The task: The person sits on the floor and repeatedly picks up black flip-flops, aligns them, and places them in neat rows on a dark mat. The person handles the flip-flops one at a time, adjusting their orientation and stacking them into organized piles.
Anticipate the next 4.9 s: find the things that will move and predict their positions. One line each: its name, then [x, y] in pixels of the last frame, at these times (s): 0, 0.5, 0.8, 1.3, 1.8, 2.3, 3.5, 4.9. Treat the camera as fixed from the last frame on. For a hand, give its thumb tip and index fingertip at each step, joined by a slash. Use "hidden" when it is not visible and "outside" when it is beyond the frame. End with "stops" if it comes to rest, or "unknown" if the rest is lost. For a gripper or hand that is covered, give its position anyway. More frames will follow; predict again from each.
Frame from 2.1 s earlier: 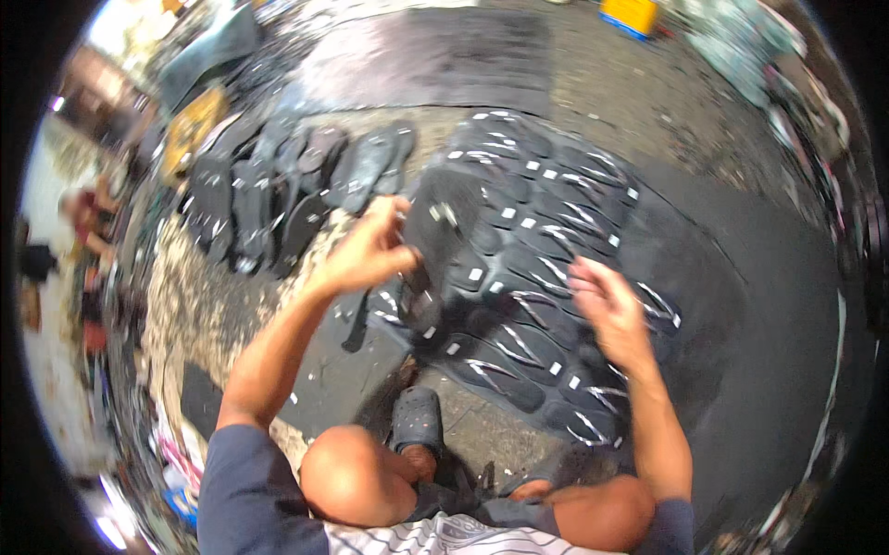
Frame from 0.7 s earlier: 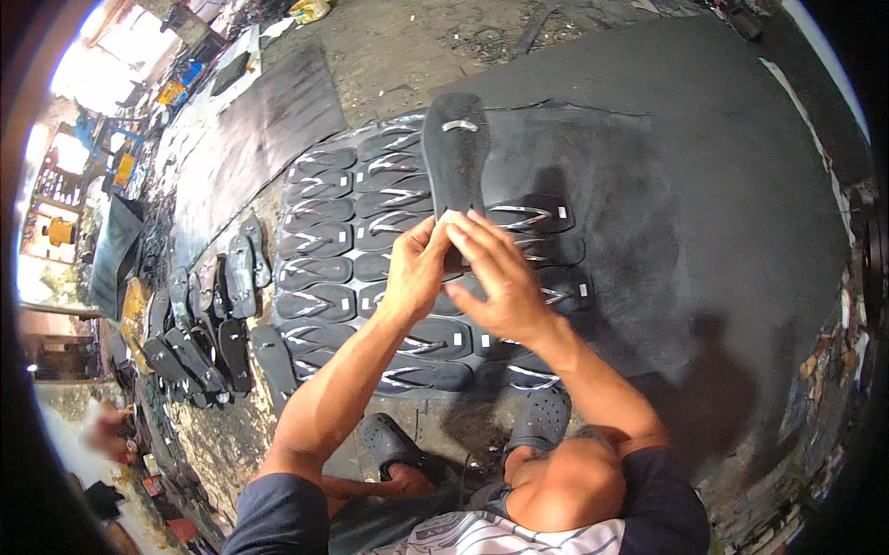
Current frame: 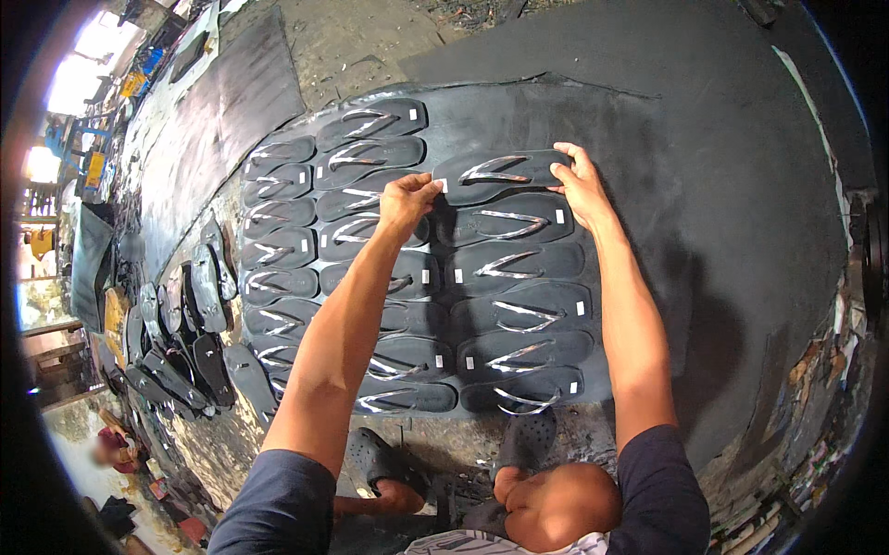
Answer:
black flip-flop with silver strap: [250, 380] [250, 380] [250, 380] [253, 384] [291, 430] [410, 355] [494, 130] [455, 150]
left hand: [441, 182]/[434, 181] [448, 192]/[434, 196] [435, 202]/[425, 186] [243, 348]/[235, 347] [293, 353]/[288, 305] [374, 347]/[399, 319] [430, 136]/[420, 134] [218, 282]/[194, 278]
right hand: [551, 167]/[553, 147] [553, 185]/[559, 167] [563, 185]/[575, 162] [552, 221]/[555, 198] [313, 355]/[309, 302] [464, 229]/[450, 198] [549, 133]/[561, 112] [638, 253]/[647, 237]

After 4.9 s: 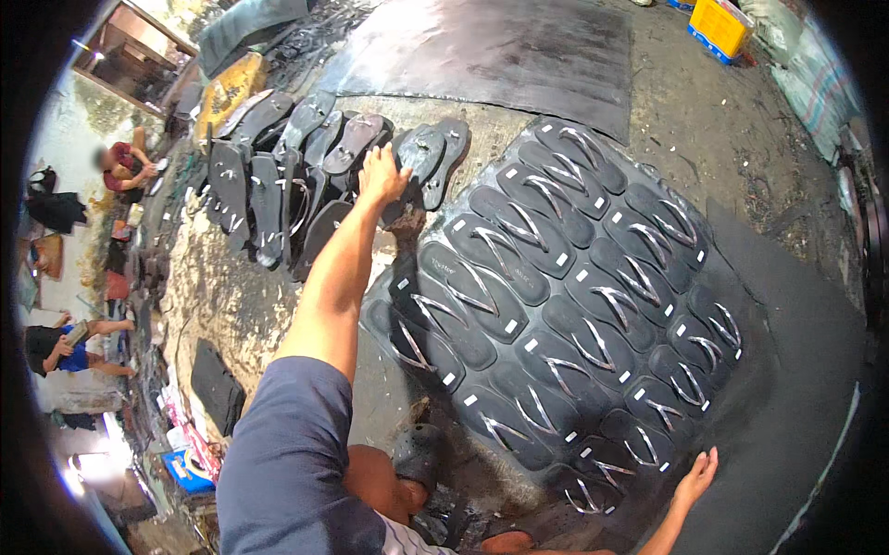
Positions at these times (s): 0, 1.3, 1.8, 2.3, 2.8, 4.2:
black flip-flop with silver strap: [446, 161] [446, 161] [446, 161] [445, 146] [451, 140] [744, 322]
glossy grey-soled flip-flop: [415, 160] [405, 172] [388, 167] stops
left hand: [408, 171]/[386, 142] [397, 220]/[378, 178] [444, 193]/[417, 169] [442, 178]/[430, 183] [464, 168]/[454, 173] [723, 272]/[704, 252]
right hand: [704, 455]/[713, 449] [746, 379]/[755, 359] [744, 367]/[753, 353] [746, 372]/[754, 353] [745, 350]/[750, 332] [735, 293]/[722, 285]

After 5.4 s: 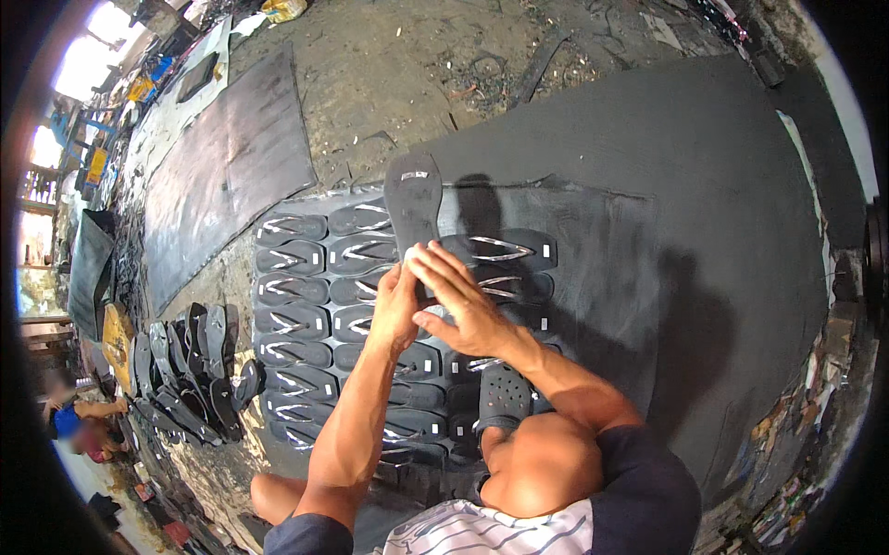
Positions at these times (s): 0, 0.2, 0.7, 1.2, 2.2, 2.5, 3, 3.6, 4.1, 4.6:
black flip-flop with silver strap: [414, 215] [479, 222] [494, 215] [494, 207] stops
black flip-flop with silver strap: [250, 382] [250, 382] [250, 382] [250, 382] [328, 357] [340, 391] [381, 409] [366, 343] [437, 384] [550, 458]
left hand: [408, 252]/[431, 253] [436, 216]/[467, 233] [445, 220]/[433, 220] [474, 228]/[469, 191] [265, 374]/[278, 356] [250, 427]/[260, 388] [329, 494]/[357, 457] [338, 452]/[356, 432] [408, 444]/[413, 432] [506, 448]/[507, 440]
right hand: [418, 319]/[415, 260] [512, 239]/[518, 205] [537, 215]/[541, 201] [521, 233]/[538, 203] [252, 416]/[259, 356] [269, 435]/[268, 408] [374, 516]/[373, 469] [570, 370]/[575, 362] [519, 397]/[542, 369] [599, 464]/[612, 444]

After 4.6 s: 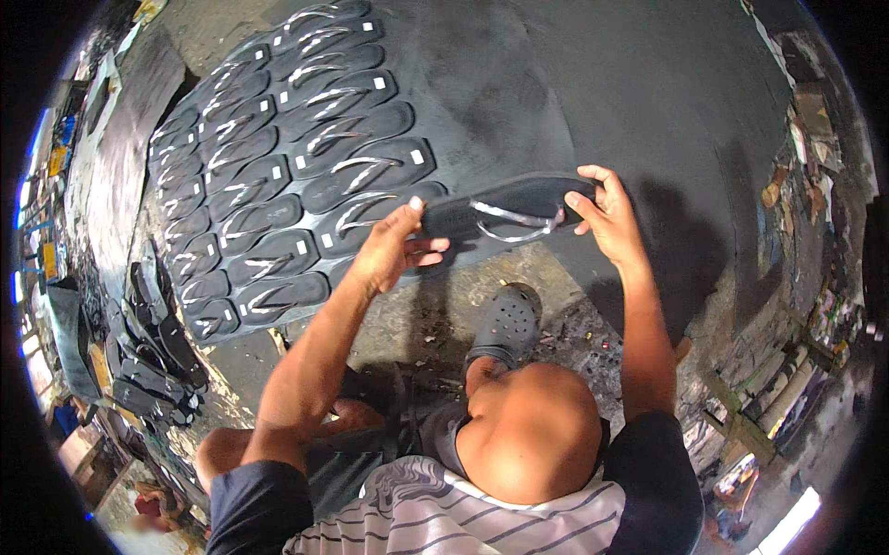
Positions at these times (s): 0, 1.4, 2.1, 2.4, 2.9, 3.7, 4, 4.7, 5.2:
black flip-flop with silver strap: [503, 219] [531, 212] [512, 216] stops
black flip-flop with silver strap: hidden hidden hidden hidden hidden [293, 213] [326, 144] [320, 58] [449, 39]
left hand: [419, 201]/[431, 210] [478, 225]/[458, 214] [158, 280]/[152, 274] [159, 357]/[156, 371] [159, 357]/[152, 367] [221, 245]/[199, 236] [216, 248]/[198, 248] [177, 23]/[238, 18] [413, 55]/[432, 78]
right hand: [570, 196]/[576, 172] [584, 208]/[592, 201] [639, 177]/[660, 161] [542, 55]/[556, 19] [339, 62]/[305, 34] [226, 221]/[238, 206] [262, 143]/[274, 136] outside outside

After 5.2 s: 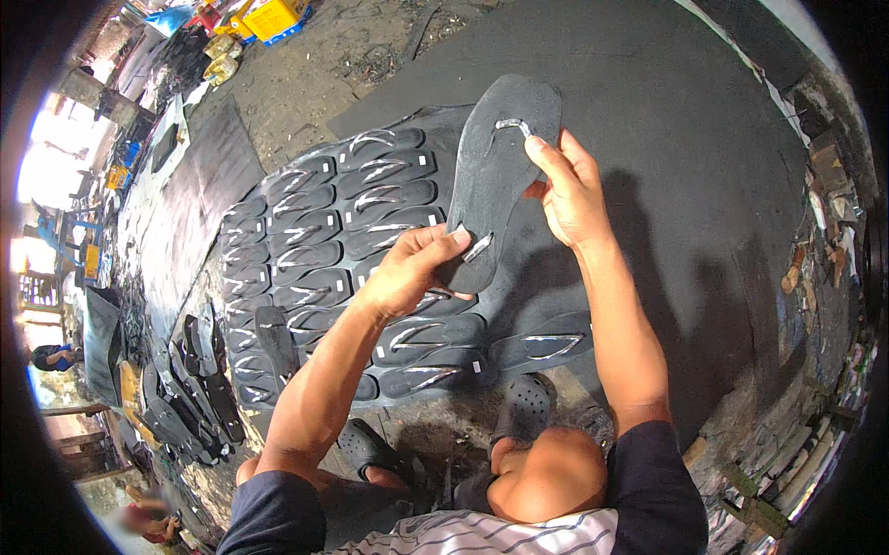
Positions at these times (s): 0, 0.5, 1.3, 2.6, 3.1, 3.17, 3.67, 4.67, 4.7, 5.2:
black flip-flop with silver strap: [493, 183] [551, 251] [540, 304] stops
black flip-flop with silver strap: [276, 341] [276, 341] [276, 341] [276, 355] [304, 309] [324, 285] [446, 227] [527, 272] stops
left hand: [463, 235]/[477, 246] [481, 252]/[485, 252] [482, 320]/[471, 317] [277, 326]/[267, 324] [298, 268]/[311, 243] [301, 258]/[321, 232] [418, 260]/[434, 273] [474, 284]/[461, 277] stops
right hand: [530, 140]/[522, 124] [581, 267]/[584, 239] [584, 299]/[586, 279] [594, 256]/[602, 235] [326, 266]/[327, 238] [355, 240]/[356, 213] [558, 167]/[551, 130] [571, 269]/[578, 249] [570, 269]/[576, 249] [580, 267]/[590, 244]

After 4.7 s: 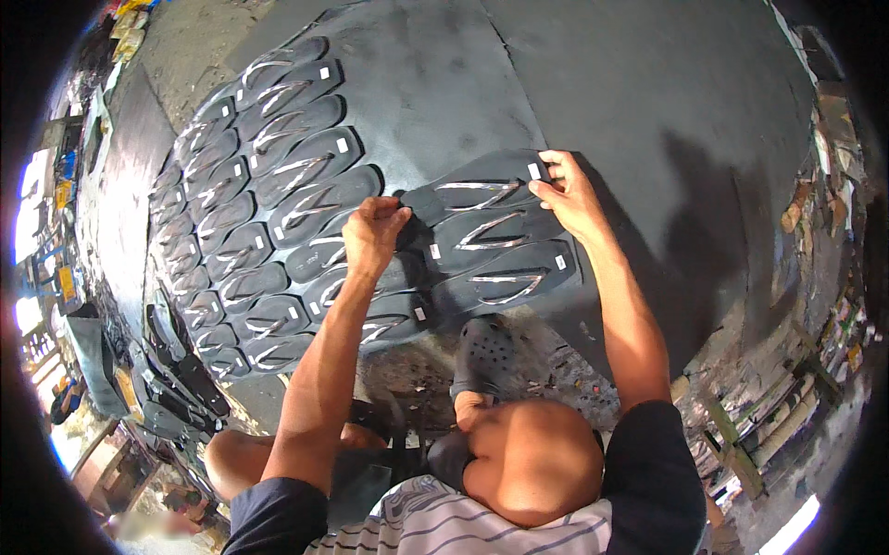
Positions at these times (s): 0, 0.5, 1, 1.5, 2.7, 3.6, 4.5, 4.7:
black flip-flop with silver strap: hidden hidden hidden hidden [160, 299] [149, 125] [457, 132] [456, 145]
left hand: [407, 212]/[393, 204] [416, 211]/[401, 207] [256, 218]/[252, 196] [203, 378]/[182, 386] [167, 322]/[146, 291] [163, 208]/[211, 190] [393, 166]/[389, 167] [393, 178]/[385, 179]
right hand: [532, 183]/[539, 157] [543, 183]/[556, 153] [560, 170]/[566, 141] [360, 120]/[336, 84] [146, 280]/[142, 255] [159, 203]/[171, 158] [516, 112]/[517, 91] [507, 124]/[506, 105]

